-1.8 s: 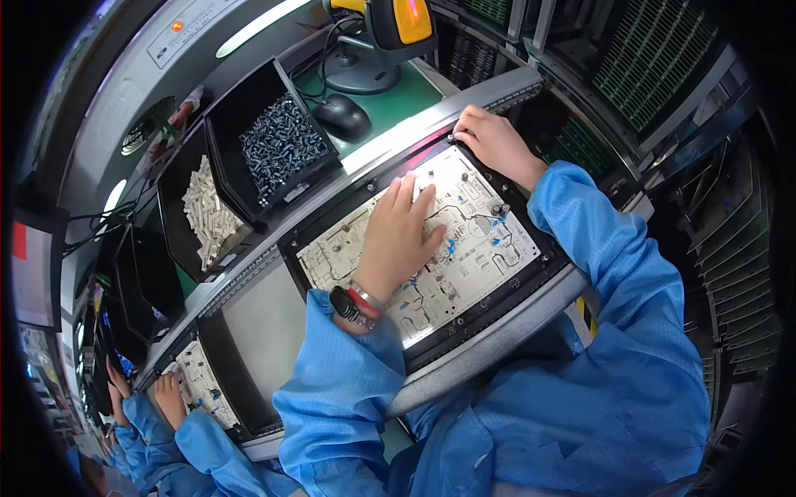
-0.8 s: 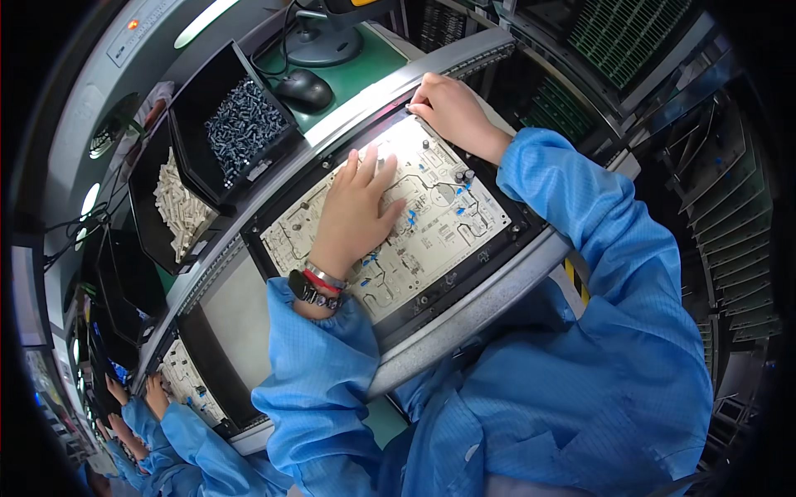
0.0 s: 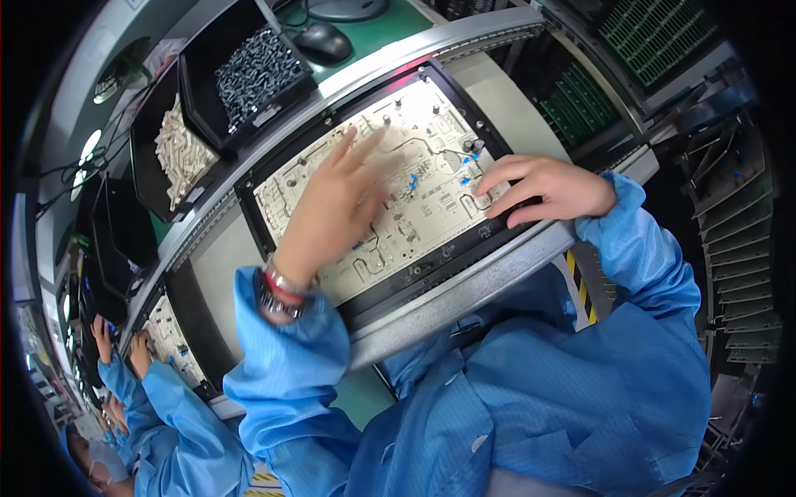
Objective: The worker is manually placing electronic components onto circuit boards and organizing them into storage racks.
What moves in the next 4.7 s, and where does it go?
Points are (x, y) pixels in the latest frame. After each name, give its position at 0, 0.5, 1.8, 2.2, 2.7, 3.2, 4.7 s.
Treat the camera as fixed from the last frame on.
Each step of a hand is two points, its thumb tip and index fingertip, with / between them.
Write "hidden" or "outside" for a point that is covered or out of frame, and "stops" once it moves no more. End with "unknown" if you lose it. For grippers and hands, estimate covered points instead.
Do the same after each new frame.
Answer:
cream circuit board in black carrier: (379, 189) (351, 211) stops
left hand: (381, 195)/(397, 159) (327, 321)/(335, 285) (248, 200)/(247, 176) (254, 201)/(254, 182) (191, 164)/(192, 153) (212, 158)/(216, 150) (238, 210)/(231, 191)
right hand: (516, 225)/(496, 216) (460, 242)/(436, 228) (324, 139)/(300, 131) (337, 129)/(337, 124) (276, 75)/(272, 77) (284, 80)/(283, 84) (336, 271)/(328, 266)

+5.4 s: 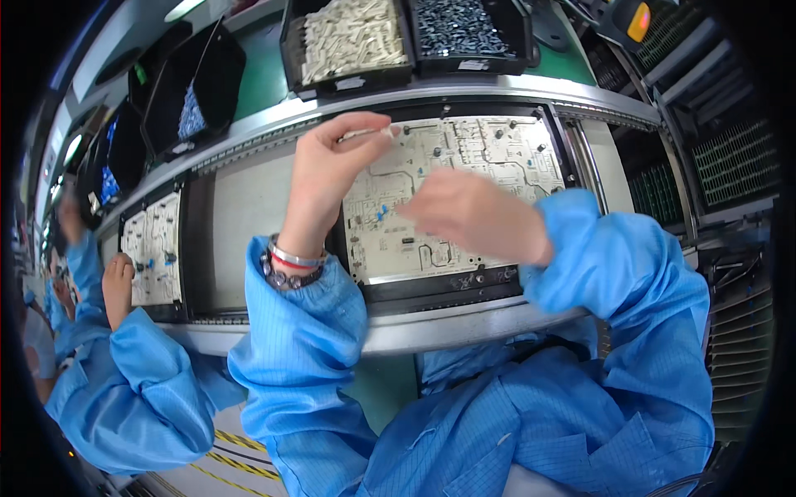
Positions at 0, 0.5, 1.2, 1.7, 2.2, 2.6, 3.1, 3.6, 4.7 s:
small white connector: (394, 129) (433, 178) hidden hidden hidden hidden hidden hidden hidden
small white connector: hidden hidden hidden hidden hidden (339, 37) (388, 102) (391, 146) (411, 156)
left hand: (389, 140)/(388, 123) (420, 192)/(428, 165) (425, 133)/(418, 131) (338, 65)/(331, 62) (351, 62)/(343, 57) (337, 37)/(333, 34) (375, 108)/(379, 93) (378, 153)/(386, 137) (397, 164)/(405, 146)
right hand: (427, 225)/(407, 217) (444, 35)/(439, 25) (453, 47)/(444, 42) (456, 30)/(451, 28) (454, 42)/(446, 40) (470, 37)/(467, 33) (478, 38)/(477, 39) (469, 243)/(462, 232) (470, 244)/(448, 237)

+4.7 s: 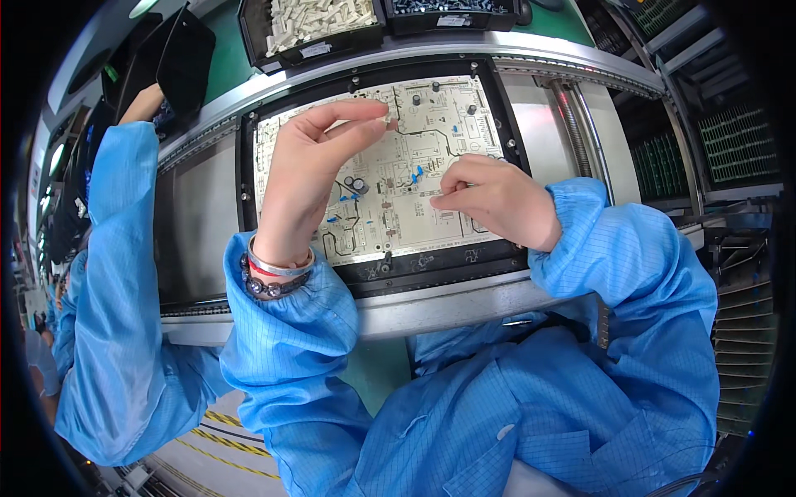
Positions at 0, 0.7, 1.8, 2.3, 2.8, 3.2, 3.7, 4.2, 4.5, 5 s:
small white connector: (392, 118) (479, 136) hidden hidden hidden hidden hidden hidden hidden hidden
left hand: (376, 128)/(385, 108) (470, 150)/(473, 124) (466, 133)/(469, 122) (652, 253)/(669, 244) (643, 307)/(657, 307) (631, 301)/(645, 299) (627, 301)/(639, 297) (623, 295)/(635, 293) (621, 290)/(635, 289) (614, 276)/(629, 277)
right hand: (463, 211)/(439, 205) (613, 139)/(603, 118) (599, 121)/(594, 113) (678, 401)/(687, 401) (684, 376)/(689, 400) (680, 381)/(689, 398) (681, 378)/(687, 395) (686, 376)/(686, 393) (688, 376)/(692, 395) (601, 393)/(605, 400)

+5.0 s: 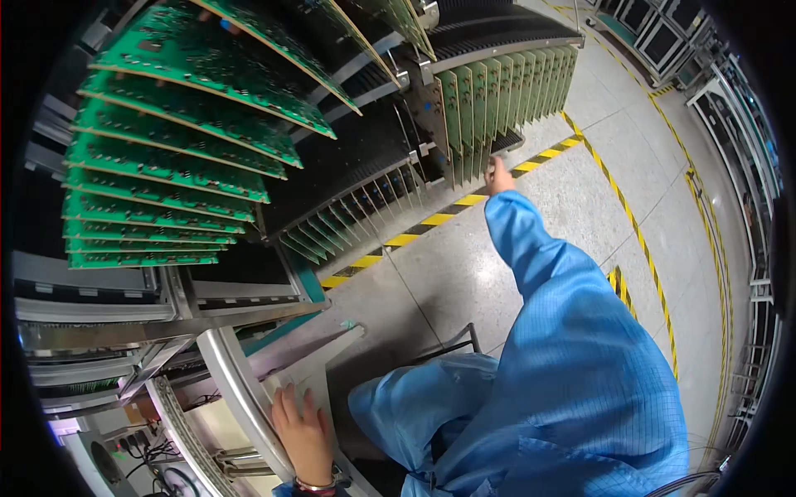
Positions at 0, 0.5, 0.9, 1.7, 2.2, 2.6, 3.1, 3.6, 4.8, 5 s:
cream circuit board with blue components: hidden (489, 118) (543, 213) (258, 496) (241, 481) (217, 435) (240, 453) hidden hidden hidden
left hand: (319, 415)/(309, 395) (331, 424)/(323, 404) (330, 452)/(320, 432) outside outside outside outside/(327, 491) outside outside/(315, 489) (323, 495)/(317, 488)
right hand: (486, 173)/(492, 157) (496, 149)/(500, 142) (576, 235)/(575, 235) (237, 436)/(236, 441) (216, 436)/(217, 437) (200, 368)/(202, 379) (217, 395)/(209, 397) unknown

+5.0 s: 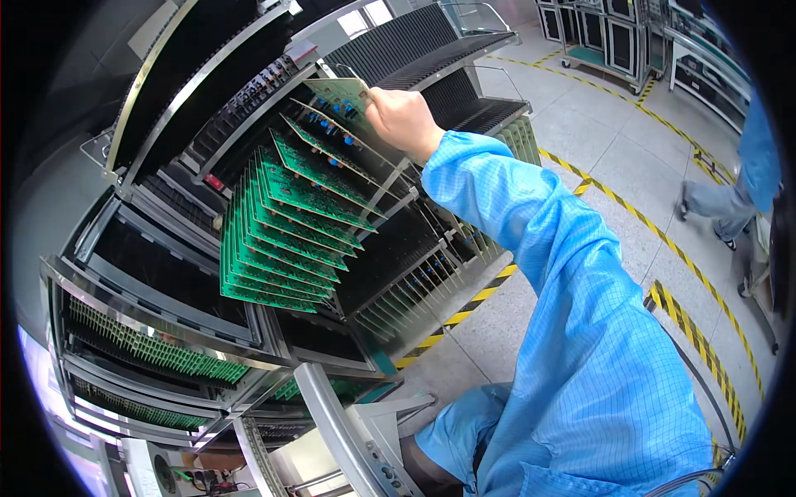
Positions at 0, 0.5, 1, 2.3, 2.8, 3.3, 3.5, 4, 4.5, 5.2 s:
cream circuit board with blue components: (348, 107) (333, 113) (339, 130) hidden hidden hidden hidden hidden hidden hidden
cream circuit board with blue components: hidden hidden hidden (524, 248) (539, 290) (337, 462) outside outside (328, 410) (377, 102)
right hand: (366, 105)/(370, 107) (357, 110)/(360, 109) (399, 134)/(393, 121) (550, 264)/(553, 259) (583, 240)/(572, 241) (368, 386)/(353, 393) (321, 437)/(314, 445) (307, 446)/(301, 453) (366, 319)/(332, 320) (546, 96)/(533, 46)

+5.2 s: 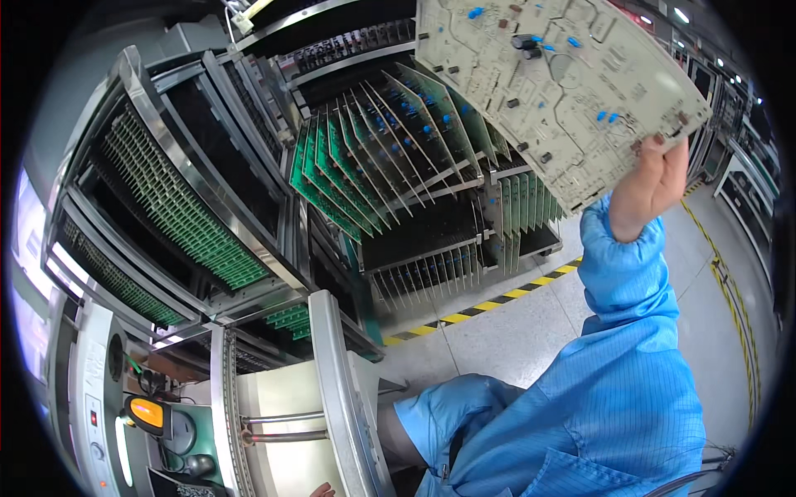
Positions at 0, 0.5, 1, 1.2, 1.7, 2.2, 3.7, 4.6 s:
cream circuit board with blue components: (560, 87) (364, 288) (352, 453) (321, 466) (280, 465) (302, 468) outside outside
cream circuit board with blue components: hidden hidden hidden hidden (526, 219) (560, 300) (277, 392) (184, 492)
left hand: (329, 496)/(328, 485) outside/(305, 484) outside outside outside outside outside outside
right hand: (656, 133)/(657, 106) (481, 243)/(463, 225) (447, 314)/(439, 326) (518, 265)/(519, 263) (518, 248)/(521, 242) (579, 290)/(582, 293) (283, 322)/(279, 334) (152, 442)/(155, 445)

